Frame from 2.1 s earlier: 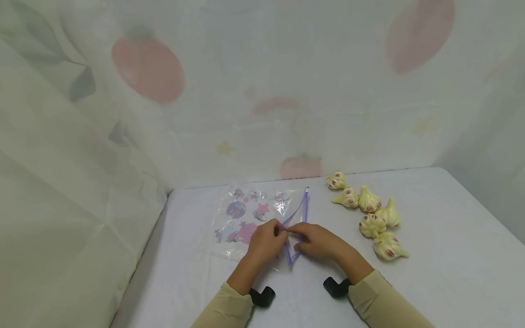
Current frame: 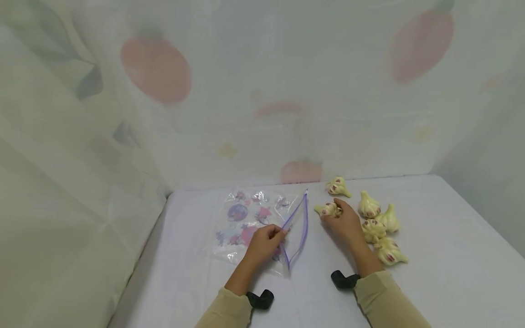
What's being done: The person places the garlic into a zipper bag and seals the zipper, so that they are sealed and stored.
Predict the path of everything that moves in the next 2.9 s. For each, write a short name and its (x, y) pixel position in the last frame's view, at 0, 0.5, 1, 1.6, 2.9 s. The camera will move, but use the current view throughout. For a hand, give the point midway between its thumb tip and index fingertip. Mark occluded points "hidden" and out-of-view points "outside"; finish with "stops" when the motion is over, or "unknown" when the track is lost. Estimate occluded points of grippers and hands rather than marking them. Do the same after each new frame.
garlic bulb: (331, 210) (315, 214) (305, 224) (298, 227) (291, 215)
right hand: (324, 207) (308, 211) (297, 224) (290, 227) (296, 221)

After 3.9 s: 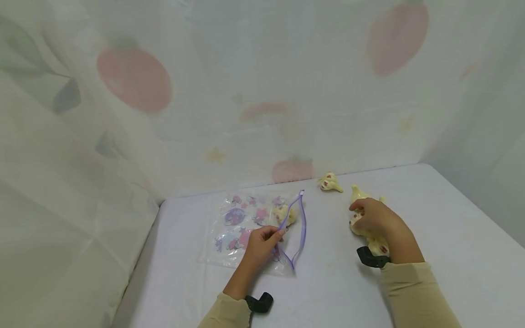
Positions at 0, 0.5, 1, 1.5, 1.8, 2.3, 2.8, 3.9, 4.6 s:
garlic bulb: (358, 221) (335, 219) (327, 218) (323, 213) (324, 208) (313, 211) (303, 218) stops
right hand: (347, 220) (328, 218) (319, 223) (319, 215) (317, 208) (303, 211) (297, 218) (293, 217) (294, 222)

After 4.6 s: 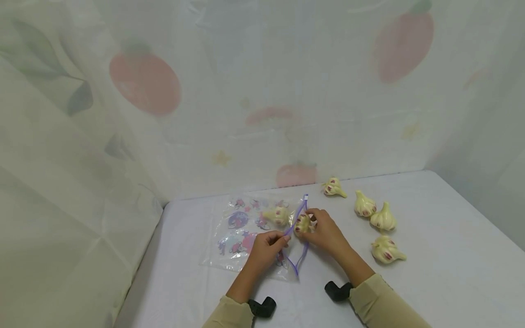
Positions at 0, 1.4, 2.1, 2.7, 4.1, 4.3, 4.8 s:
garlic bulb: (304, 223) (284, 215) stops
garlic bulb: (383, 219) (383, 219) (383, 219) (381, 216) (364, 204) (361, 203) (357, 203)
right hand: (297, 226) (303, 221) (371, 191) (376, 214) (354, 201) (352, 200) (347, 200)

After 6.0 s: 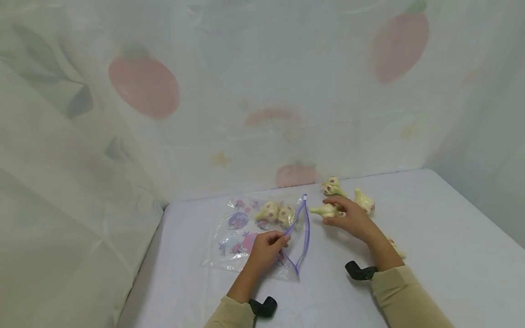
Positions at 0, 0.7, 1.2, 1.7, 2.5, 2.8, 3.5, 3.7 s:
garlic bulb: (329, 211) (315, 218) (307, 224) (304, 225) (288, 219) (278, 223) stops
right hand: (319, 211) (307, 219) (298, 226) (300, 223) (291, 224) (286, 230) (314, 188) (317, 185)

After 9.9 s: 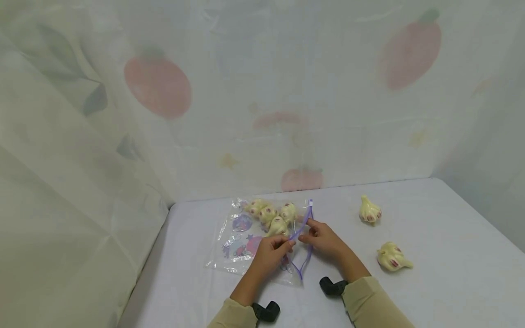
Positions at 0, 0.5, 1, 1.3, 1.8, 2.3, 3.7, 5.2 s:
garlic bulb: (370, 211) (370, 211) (370, 211) (370, 211) (367, 209) (360, 209) (349, 206) (321, 221)
right hand: (292, 231) (294, 229) (311, 216) (342, 205) (362, 206) (355, 209) (344, 206) (314, 215)

